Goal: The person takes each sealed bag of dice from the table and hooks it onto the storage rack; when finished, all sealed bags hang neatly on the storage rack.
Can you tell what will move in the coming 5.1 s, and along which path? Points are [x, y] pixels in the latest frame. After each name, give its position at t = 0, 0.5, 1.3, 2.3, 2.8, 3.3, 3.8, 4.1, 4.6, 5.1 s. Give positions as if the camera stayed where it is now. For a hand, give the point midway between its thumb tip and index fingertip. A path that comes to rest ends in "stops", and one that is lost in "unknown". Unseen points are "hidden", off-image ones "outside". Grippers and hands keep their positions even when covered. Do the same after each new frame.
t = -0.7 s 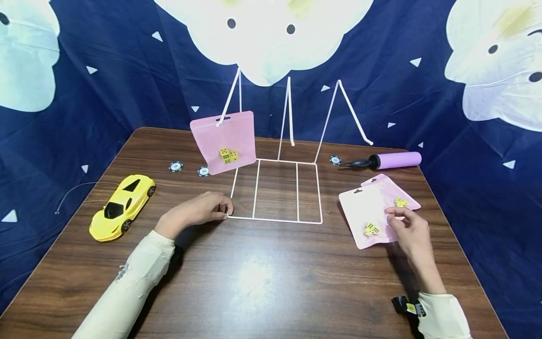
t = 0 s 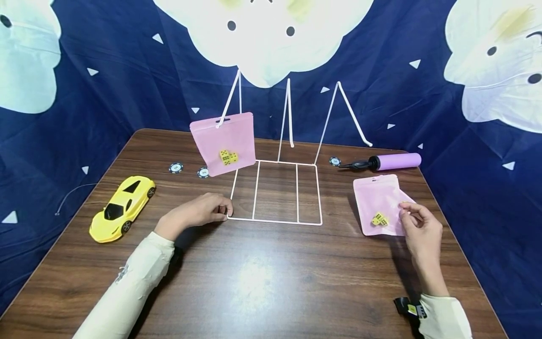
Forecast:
pink sealed bag of yellow dice: [379, 205] [394, 191] [414, 183] [425, 176] [416, 176] [405, 177] [385, 174] [370, 174] [355, 172] [342, 172]
right hand: [397, 209] [413, 198] [435, 192] [447, 188] [437, 188] [426, 187] [406, 182] [391, 183] [376, 181] [362, 179]

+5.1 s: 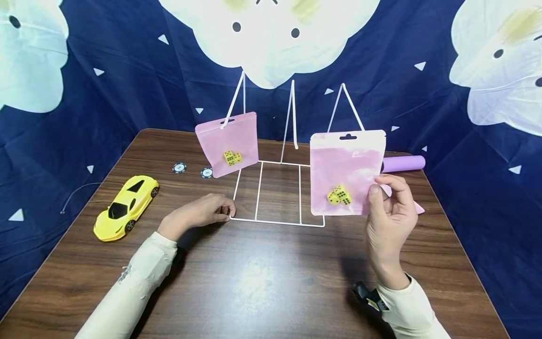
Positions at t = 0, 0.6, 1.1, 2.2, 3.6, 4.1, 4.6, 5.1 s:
pink sealed bag of yellow dice: [346, 173] [337, 175] [313, 181] [298, 183] [292, 163] stops
right hand: [367, 181] [357, 183] [337, 188] [319, 188] [327, 184] [329, 184] [328, 183] [339, 183]

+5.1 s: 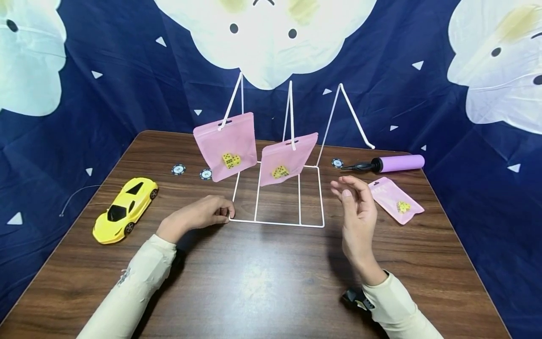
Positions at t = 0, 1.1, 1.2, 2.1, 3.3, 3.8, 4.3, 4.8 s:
right hand: [337, 184] [374, 187] [378, 188] [404, 193] [424, 196] [425, 195] [415, 200] [417, 203]

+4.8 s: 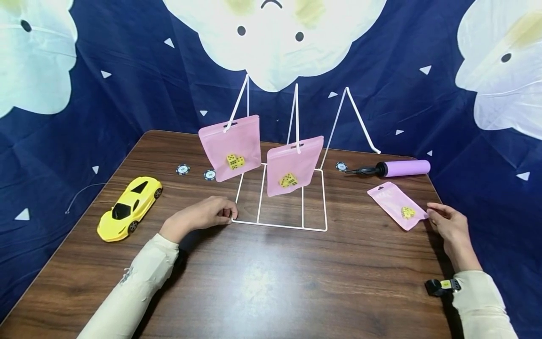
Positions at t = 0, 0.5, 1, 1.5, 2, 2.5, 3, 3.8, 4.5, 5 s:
pink sealed bag of yellow dice: [397, 205] [397, 205] [397, 205] [399, 204] [403, 203] [413, 196] [420, 188] [433, 185] stops
right hand: [422, 209] [416, 211] [416, 209] [416, 210] [423, 208] [431, 204] [438, 203] [448, 203] [443, 202] [441, 202]

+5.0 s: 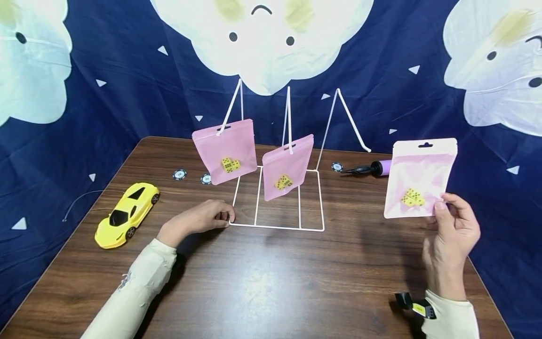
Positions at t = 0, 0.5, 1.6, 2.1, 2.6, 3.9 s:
pink sealed bag of yellow dice: [420, 178] [414, 179] [373, 183] [365, 182] [360, 166] [360, 166]
right hand: [433, 198] [425, 199] [391, 202] [384, 201] [389, 197] [378, 199]

